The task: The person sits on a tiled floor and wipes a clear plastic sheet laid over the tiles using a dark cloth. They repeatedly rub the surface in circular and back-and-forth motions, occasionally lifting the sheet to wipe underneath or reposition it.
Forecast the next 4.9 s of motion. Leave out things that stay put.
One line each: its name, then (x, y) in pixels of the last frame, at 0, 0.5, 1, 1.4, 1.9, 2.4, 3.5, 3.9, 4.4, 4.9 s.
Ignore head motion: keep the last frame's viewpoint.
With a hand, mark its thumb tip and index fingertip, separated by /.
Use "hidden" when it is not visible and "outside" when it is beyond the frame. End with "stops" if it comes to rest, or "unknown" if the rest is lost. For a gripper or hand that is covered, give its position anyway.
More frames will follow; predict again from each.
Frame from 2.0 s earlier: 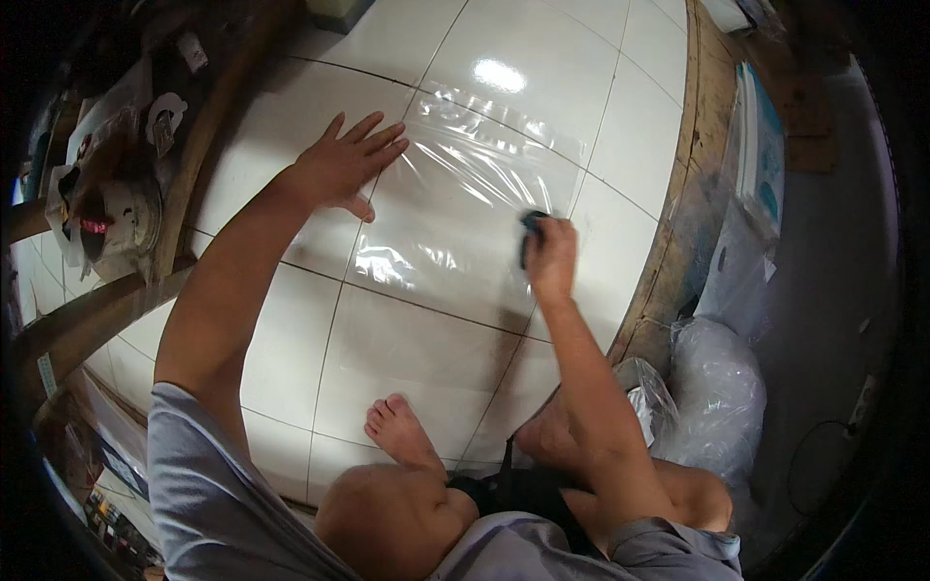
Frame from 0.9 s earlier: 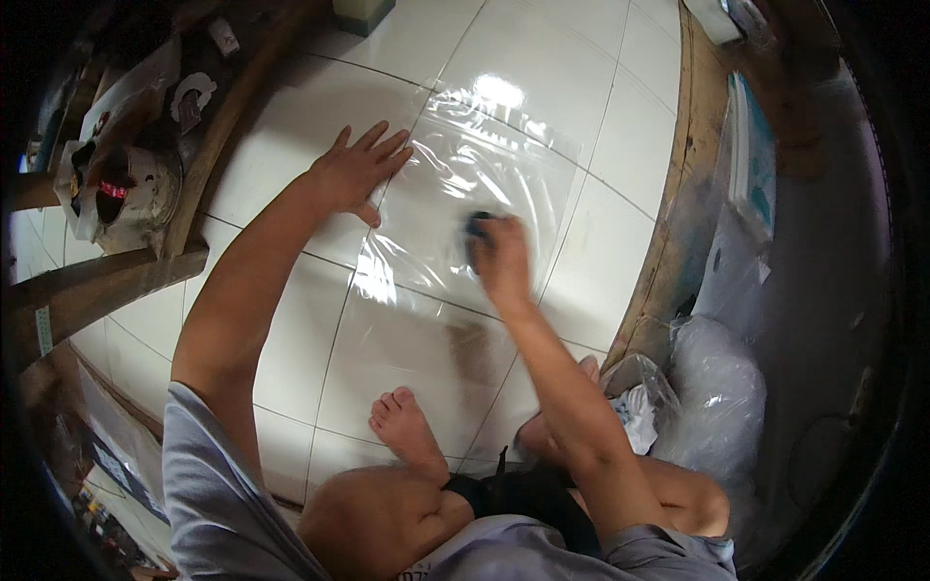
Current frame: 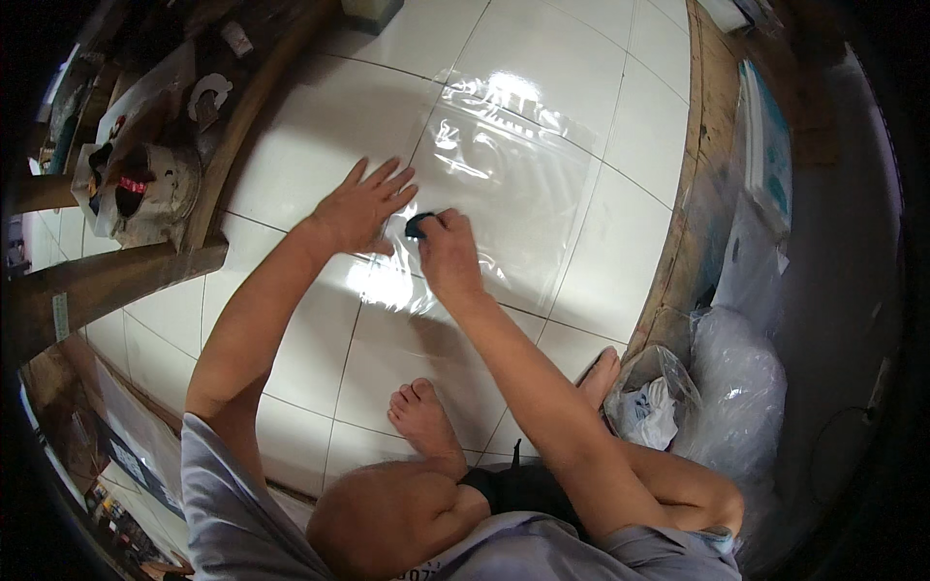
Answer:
dark blue cloth: (420, 227) (562, 281) (511, 274) (430, 257) (552, 288) (529, 316) (488, 310) (487, 326) (398, 333) (487, 347)
plain clear plastic sheet: (480, 225) (480, 230) (480, 230) (480, 230) (481, 230) (477, 236) (469, 242) (477, 247) stops
right hand: (428, 239)/(424, 228) (562, 281)/(566, 266) (515, 282)/(513, 267) (438, 275)/(432, 258) (552, 295)/(553, 281) (530, 322)/(532, 306) (488, 320)/(487, 304) (490, 340)/(488, 326) (409, 348)/(407, 337) (488, 362)/(488, 345)

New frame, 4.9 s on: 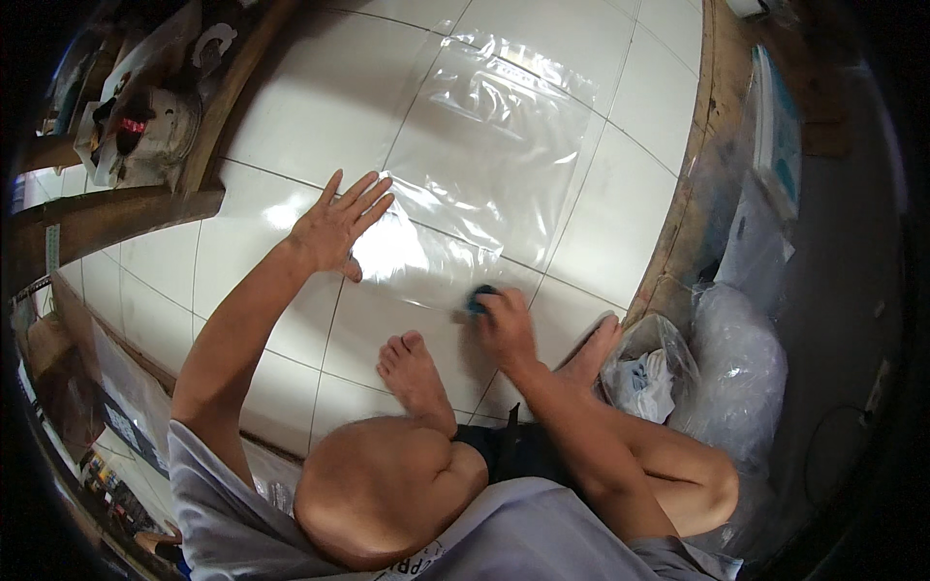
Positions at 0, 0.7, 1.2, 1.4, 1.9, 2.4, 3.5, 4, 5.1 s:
dark blue cloth: (481, 301) (551, 322) (593, 237) (545, 228) (493, 190) (526, 132) (560, 140) (641, 277) (591, 230)
plain clear plastic sheet: (475, 196) (483, 178) (477, 175) (412, 170) (413, 179) hidden (418, 171) (411, 174) (282, 410)
left hand: (354, 282)/(386, 198) (367, 256)/(383, 195) (498, 148)/(517, 99) (442, 155)/(450, 97) (480, 286)/(467, 217) unknown
right hand: (482, 317)/(481, 298) (553, 324)/(552, 307) (592, 226)/(591, 217) (545, 227)/(547, 207) (500, 201)/(496, 192) (533, 129)/(526, 117) (559, 128)/(567, 123) (640, 270)/(643, 260) (586, 221)/(584, 211)

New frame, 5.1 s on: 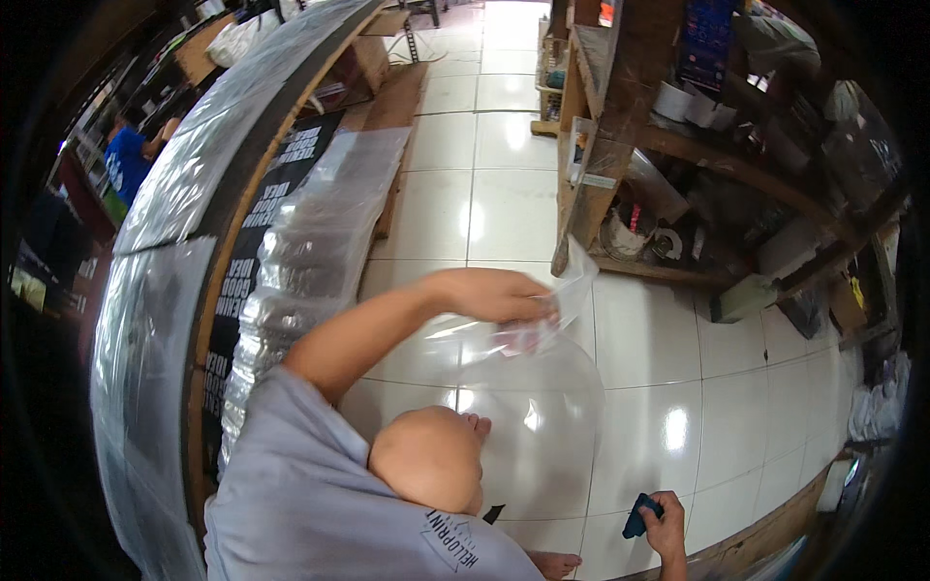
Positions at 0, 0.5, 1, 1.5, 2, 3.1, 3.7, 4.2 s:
dark blue cloth: (641, 516) (672, 534) (680, 541) (680, 535) (685, 537) (632, 558) (579, 580) outside
plain clear plastic sheet: (516, 378) (440, 230) (341, 152) (352, 189) (353, 196) hidden hidden hidden
left hand: (549, 316)/(554, 326) (411, 127)/(424, 133) (319, 160)/(323, 160) (323, 182)/(324, 181) (330, 192)/(335, 194) (451, 233)/(454, 227) (670, 512)/(678, 510) (670, 560)/(673, 561)
right hand: (645, 509)/(650, 505) (677, 523)/(681, 521) (685, 527)/(687, 531) (686, 516)/(687, 519) (687, 523)/(689, 524) (640, 556)/(640, 555) outside/(597, 568) outside/(567, 578)

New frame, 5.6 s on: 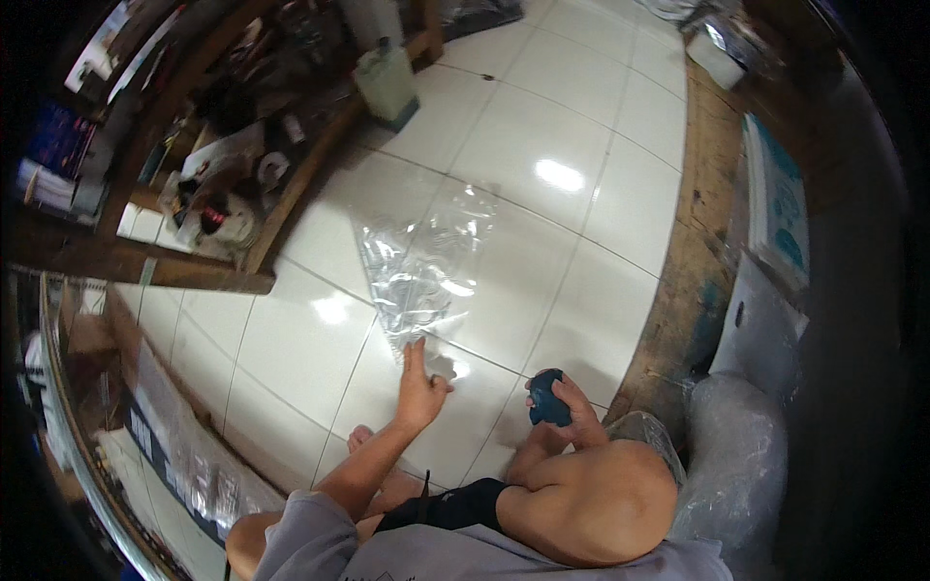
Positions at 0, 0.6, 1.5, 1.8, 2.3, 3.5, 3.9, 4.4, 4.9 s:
dark blue cloth: (548, 398) (538, 388) (445, 319) (480, 301) (507, 280) (551, 303) (503, 332) (470, 347) (474, 350)
clear plastic sheet with wavy line pattern: (424, 261) (410, 293) (392, 327) (417, 313) (438, 306) (468, 255) (476, 249) stops
left hand: (436, 380)/(416, 341) (442, 387)/(400, 373) (404, 425)/(377, 412) (394, 401)/(349, 381) (346, 379)/(329, 359) (489, 366)/(459, 329) (487, 356)/(448, 321) (484, 377)/(444, 342) (492, 379)/(447, 340)
right hand: (555, 382)/(539, 378) (544, 371)/(529, 369) (433, 313)/(428, 293) (472, 291)/(470, 271) (503, 269)/(505, 248) (549, 295)/(549, 278) (504, 331)/(507, 310) (483, 368)/(475, 352) (488, 372)/(477, 352)

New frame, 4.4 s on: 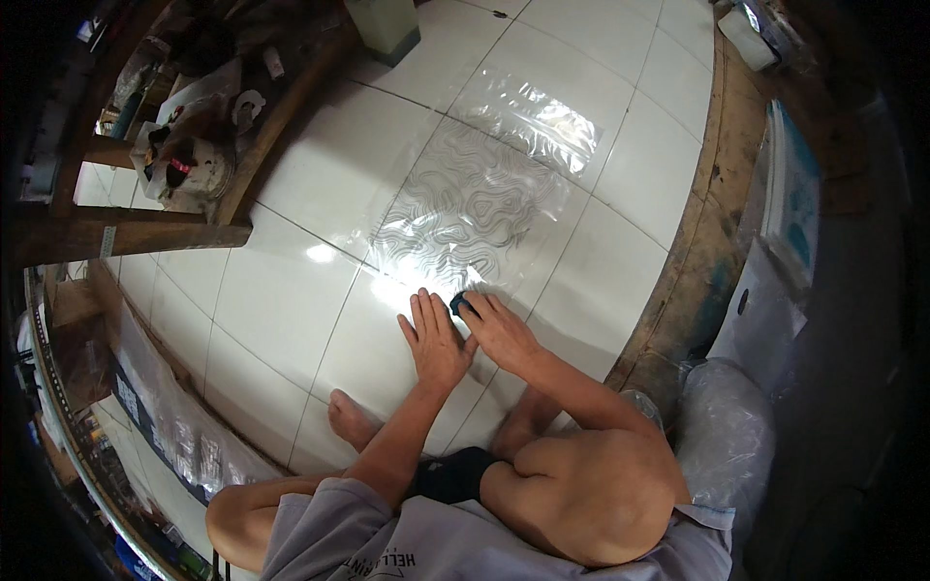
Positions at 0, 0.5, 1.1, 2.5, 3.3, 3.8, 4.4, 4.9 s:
dark blue cloth: (461, 305) (465, 309) (534, 204) (473, 254) (465, 248) (463, 291) (466, 314) (536, 209)
left hand: (473, 337)/(432, 297) (482, 340)/(436, 295) (492, 333)/(437, 291) (490, 338)/(429, 297) stops
right hand: (474, 330)/(466, 311) (478, 333)/(468, 311) (539, 206)/(531, 196) (479, 266)/(473, 259) (470, 258)/(471, 252) (466, 298)/(468, 292) (475, 318)/(471, 308) (535, 201)/(537, 197)

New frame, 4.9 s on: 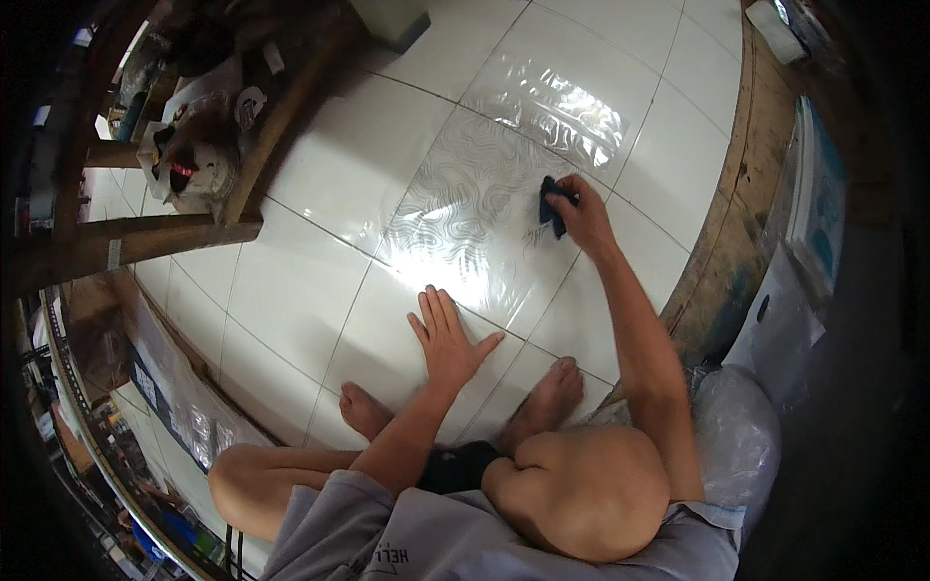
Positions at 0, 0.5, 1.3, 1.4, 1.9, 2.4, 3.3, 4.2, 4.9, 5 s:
dark blue cloth: (554, 205) (546, 261) (492, 285) (525, 240) (482, 305) (491, 280) (493, 286) (576, 170) (553, 166) (517, 220)
right hand: (553, 197)/(555, 192) (544, 254)/(545, 246) (503, 305)/(497, 292) (532, 250)/(528, 240) (495, 309)/(489, 299) (499, 288)/(498, 278) (498, 291)/(500, 284) (582, 166)/(585, 156) (555, 162)/(556, 154) (523, 224)/(523, 212)

